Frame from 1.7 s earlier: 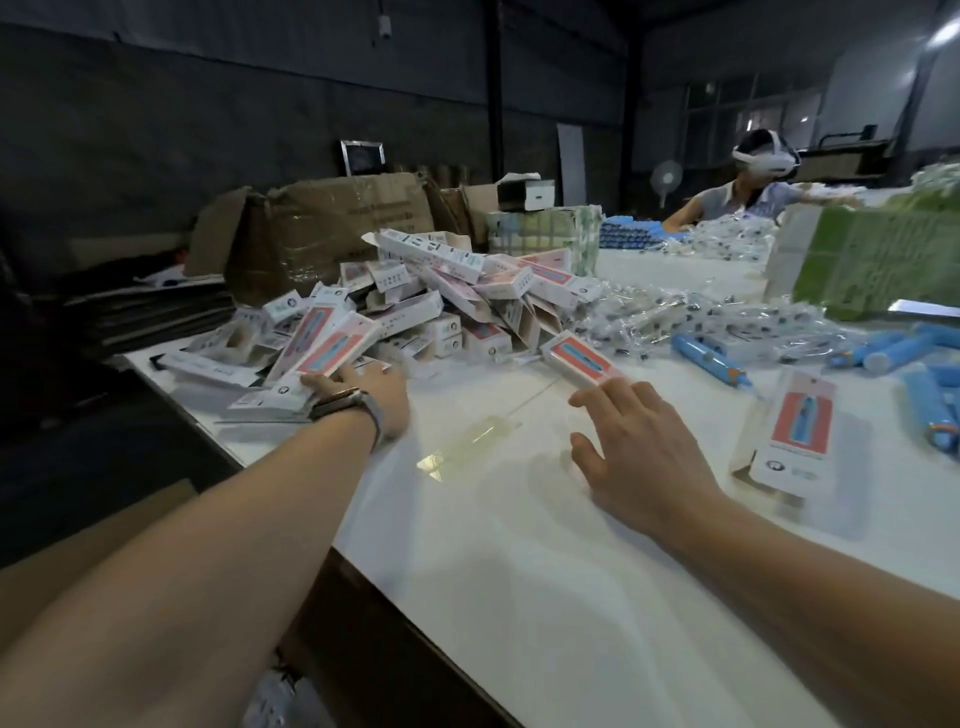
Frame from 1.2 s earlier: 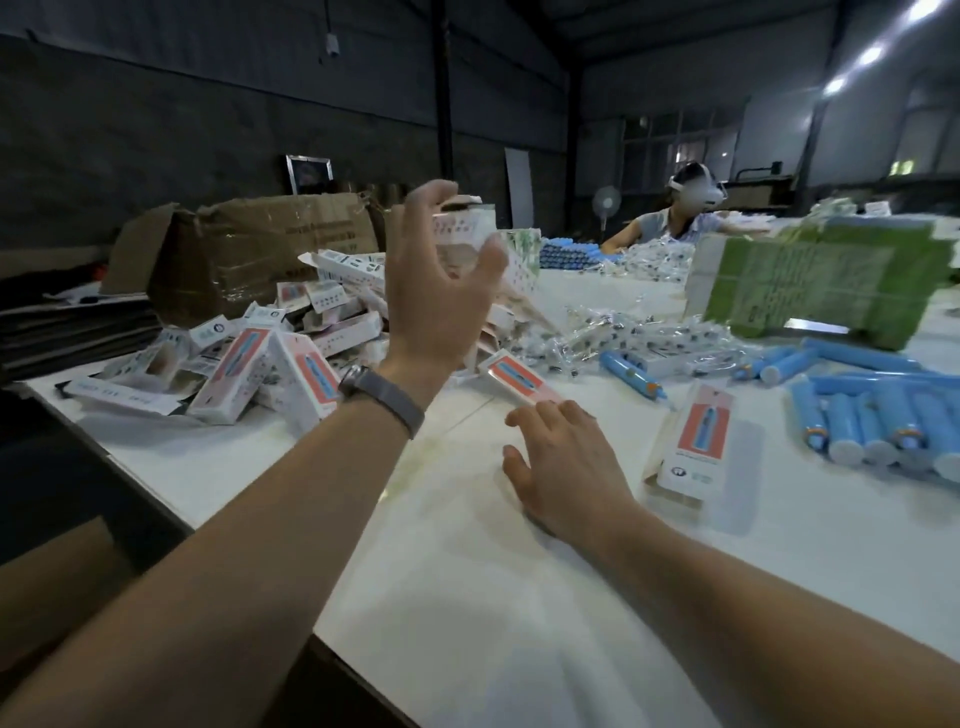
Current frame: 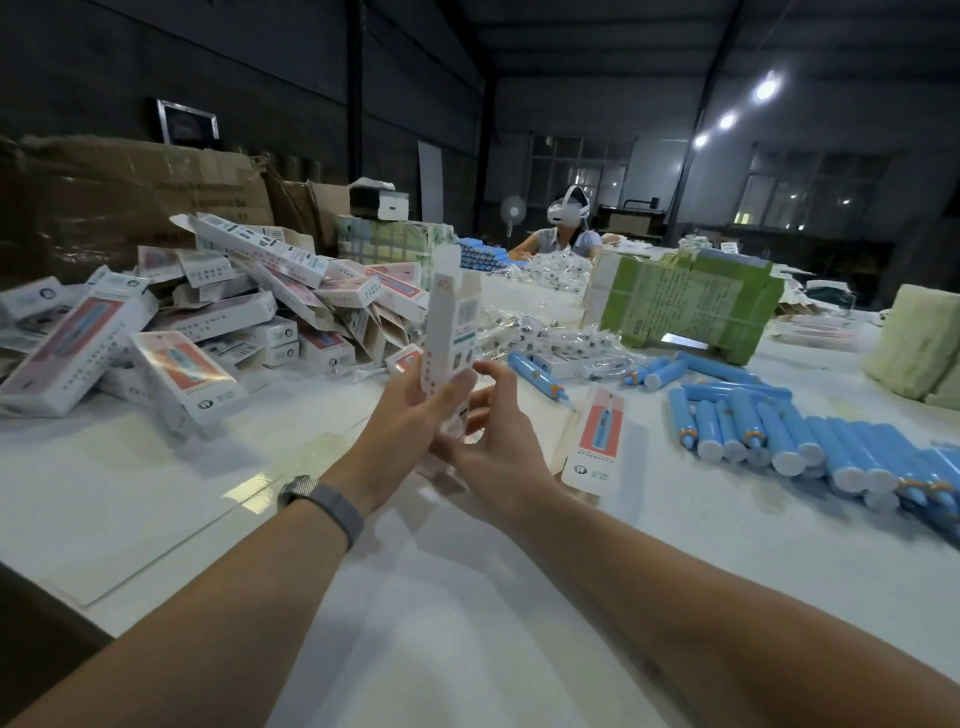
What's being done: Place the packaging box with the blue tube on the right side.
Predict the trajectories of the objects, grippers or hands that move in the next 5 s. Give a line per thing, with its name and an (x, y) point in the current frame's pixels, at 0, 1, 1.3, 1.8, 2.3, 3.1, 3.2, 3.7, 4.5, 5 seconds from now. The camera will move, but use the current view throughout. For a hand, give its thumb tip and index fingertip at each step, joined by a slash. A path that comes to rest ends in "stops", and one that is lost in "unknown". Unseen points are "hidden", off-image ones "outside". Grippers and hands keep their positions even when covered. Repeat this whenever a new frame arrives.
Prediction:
white and pink packaging box: (450, 342) (458, 376) (462, 377) (468, 382) (489, 375) (483, 363) (479, 360) (476, 355) (392, 317) (420, 328)
blue tube with orange ring: (682, 416) (714, 401) (625, 344) (599, 265) (591, 241) (563, 352) (558, 357) (532, 366) hidden hidden
left hand: (474, 368)/(473, 350) (481, 383)/(478, 347) (474, 355)/(480, 334) (477, 364)/(484, 337) (493, 374)/(493, 343) (499, 377)/(480, 377) (490, 386)/(478, 375) (487, 390)/(469, 370) (397, 346)/(375, 338) (423, 353)/(404, 345)
right hand: (417, 441)/(460, 366) (668, 437)/(664, 422) (640, 336)/(648, 324) (644, 205)/(678, 178) (610, 199)/(672, 153) (512, 307)/(520, 304) (509, 311)/(513, 313) (492, 341)/(491, 332) (498, 365)/(477, 349) (489, 365)/(476, 356)

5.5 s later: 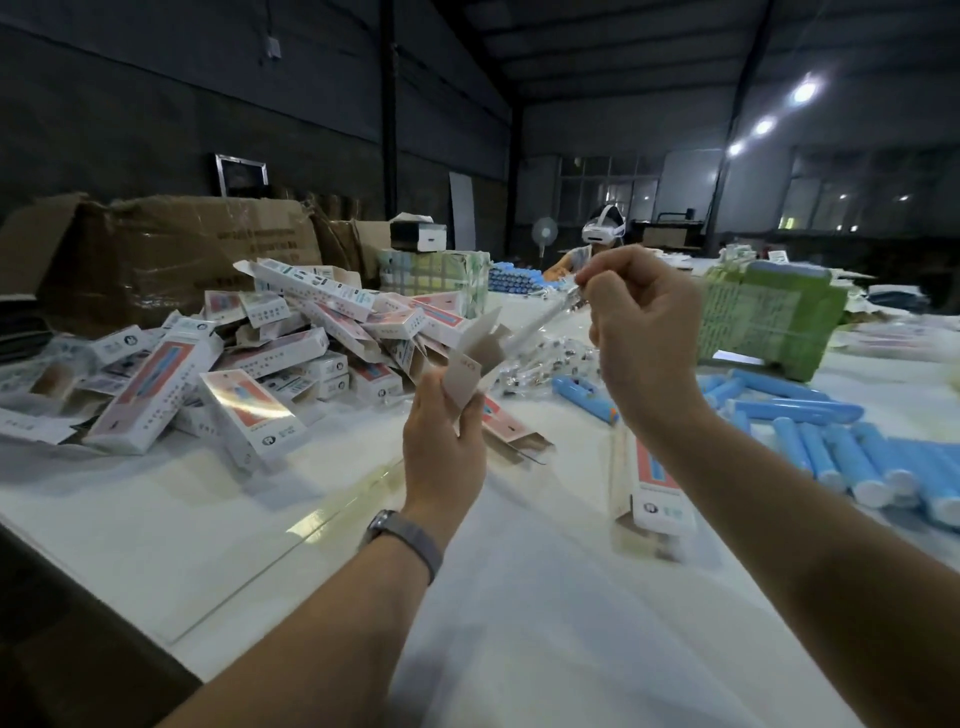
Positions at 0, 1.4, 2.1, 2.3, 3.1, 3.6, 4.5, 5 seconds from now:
white and pink packaging box: (470, 368) (502, 413) (502, 422) (502, 425) (506, 429) (507, 432) (515, 430) (519, 429)
left hand: (474, 392)/(457, 387) (490, 367)/(492, 317) (481, 365)/(486, 327) (482, 366)/(484, 324) (489, 374)/(488, 339) (488, 370)/(488, 333) (503, 375)/(492, 319) (508, 377)/(494, 315)
right hand: (590, 284)/(570, 280) (507, 363)/(540, 312) (503, 367)/(514, 337) (497, 369)/(533, 317) (507, 343)/(505, 346) (495, 355)/(488, 340) (502, 329)/(497, 333) (504, 329)/(508, 341)

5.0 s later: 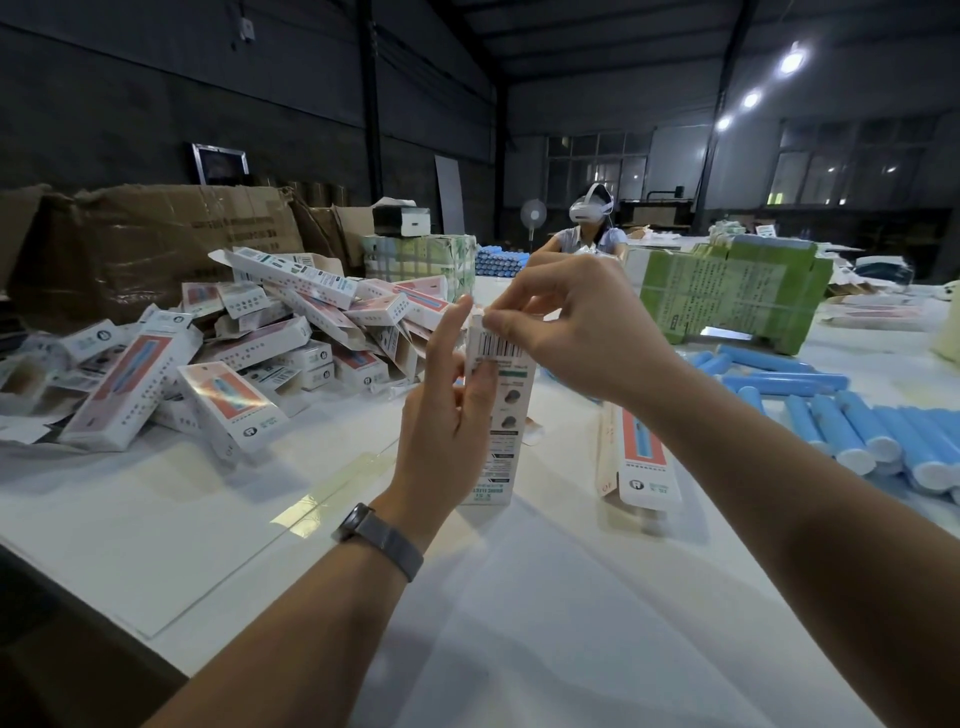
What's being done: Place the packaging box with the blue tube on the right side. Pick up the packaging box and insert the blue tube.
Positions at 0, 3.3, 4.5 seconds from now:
white and pink packaging box: (231, 407) (231, 407) (506, 375)
left hand: (488, 357)/(472, 294) (460, 400)/(476, 396) (503, 307)/(507, 317)
right hand: (482, 309)/(487, 321) (584, 402)/(573, 385) (465, 405)/(495, 372)

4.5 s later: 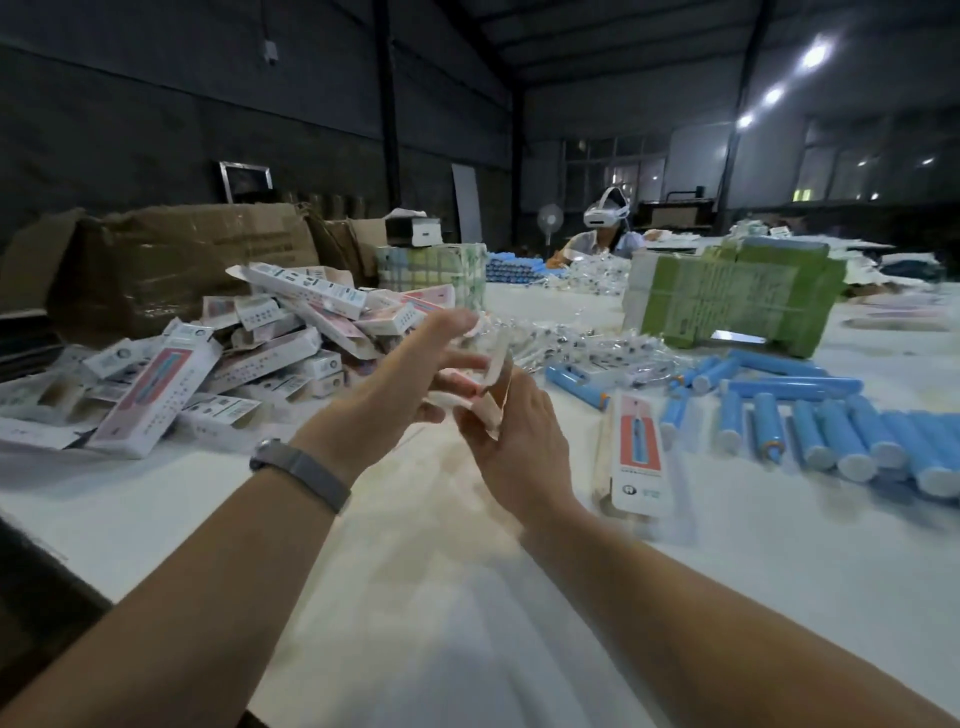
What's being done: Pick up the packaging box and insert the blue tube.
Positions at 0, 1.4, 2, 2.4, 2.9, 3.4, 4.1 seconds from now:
white and pink packaging box: (487, 383) (494, 396) (495, 402) (510, 400) (502, 396) (468, 392) (410, 348)
blue tube with orange ring: (674, 413) (680, 388) (626, 284) (579, 212) (527, 264) hidden hidden
left hand: (488, 318)/(496, 326) (518, 417)/(507, 381) (513, 414)/(490, 378) (523, 420)/(497, 390) (520, 416)/(497, 399) (498, 414)/(468, 380) (443, 379)/(410, 362)
right hand: (459, 412)/(489, 379) (678, 407)/(680, 405) (619, 265)/(615, 264) (561, 214)/(610, 141) (487, 294)/(541, 202) (481, 345)/(477, 342) (546, 377)/(521, 353)

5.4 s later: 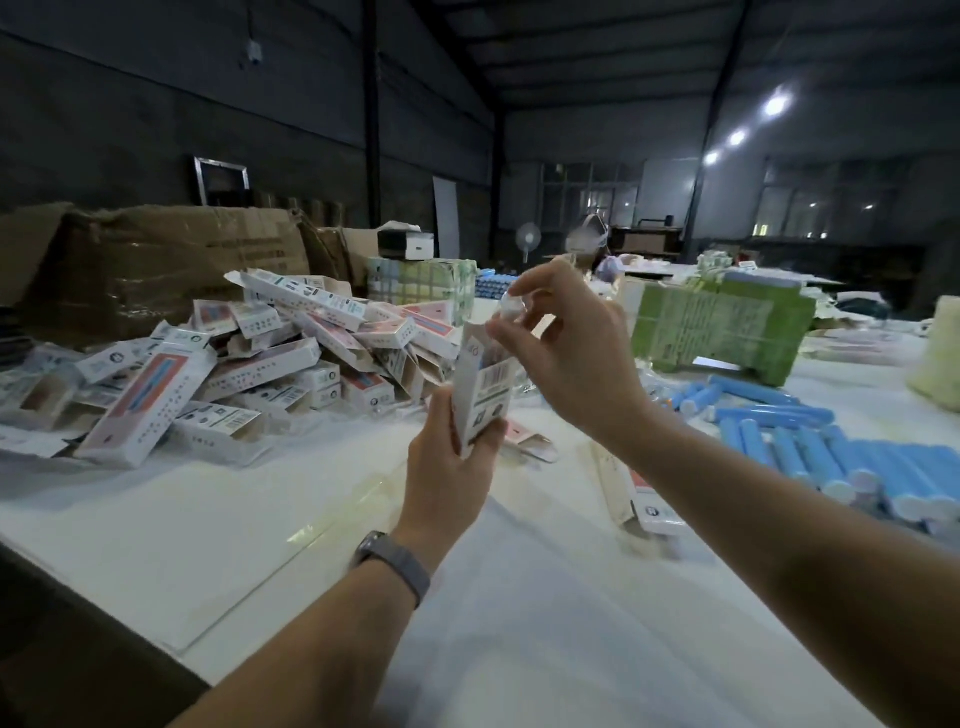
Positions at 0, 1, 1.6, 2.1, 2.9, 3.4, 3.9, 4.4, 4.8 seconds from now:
white and pink packaging box: (483, 387) (485, 441) (489, 446) (493, 450) (494, 449) (491, 449) (489, 448) (493, 446) (498, 444)
left hand: (500, 420)/(474, 398) (460, 378)/(469, 344) (476, 385)/(465, 352) (478, 384)/(478, 357) (478, 386)/(478, 358) (513, 412)/(479, 351) (521, 424)/(478, 351) (527, 446)/(476, 342) (532, 451)/(475, 329)
right hand: (490, 320)/(513, 294) (491, 380)/(512, 341) (498, 380)/(519, 337) (496, 365)/(505, 366) (484, 367)/(488, 365) (488, 364)/(479, 359) (490, 365)/(485, 362) (498, 356)/(491, 356) (499, 351)/(492, 352)

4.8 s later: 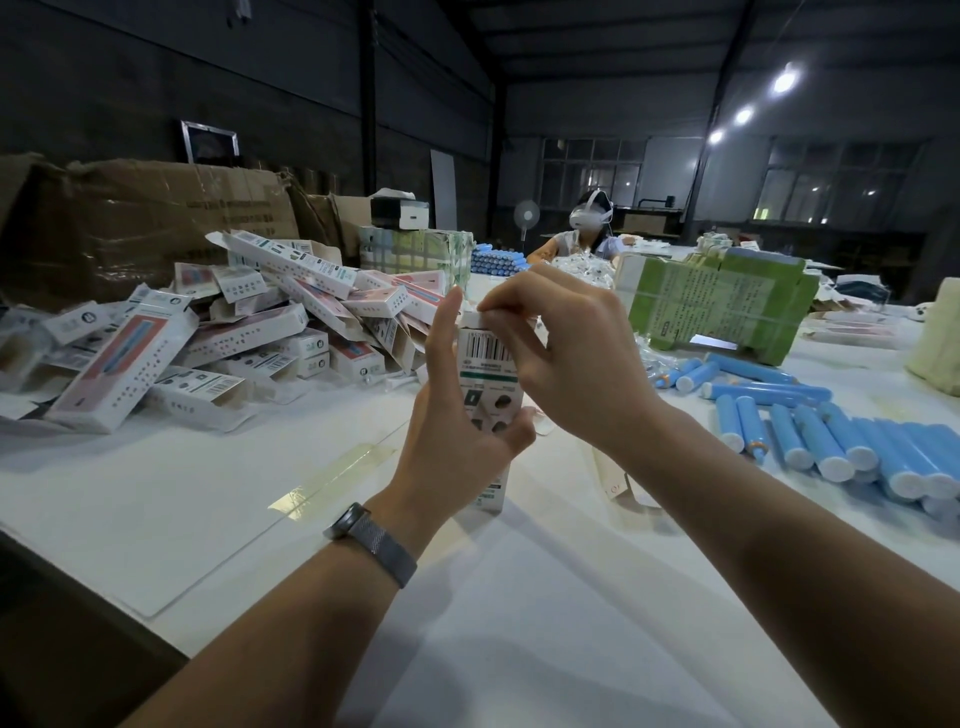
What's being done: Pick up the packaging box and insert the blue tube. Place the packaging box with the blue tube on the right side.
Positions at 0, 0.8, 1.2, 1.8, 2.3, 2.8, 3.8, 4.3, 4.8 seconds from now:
left hand: (525, 419)/(467, 286) (522, 404)/(480, 321) (517, 398)/(472, 320) (519, 401)/(467, 307) (516, 407)/(470, 307) (518, 397)/(471, 311) (480, 390)/(474, 296) unknown
right hand: (493, 310)/(484, 312) (497, 318)/(488, 310) (490, 328)/(503, 303) (492, 328)/(502, 311) (497, 325)/(494, 306) (502, 327)/(497, 323) (484, 377)/(513, 290) unknown

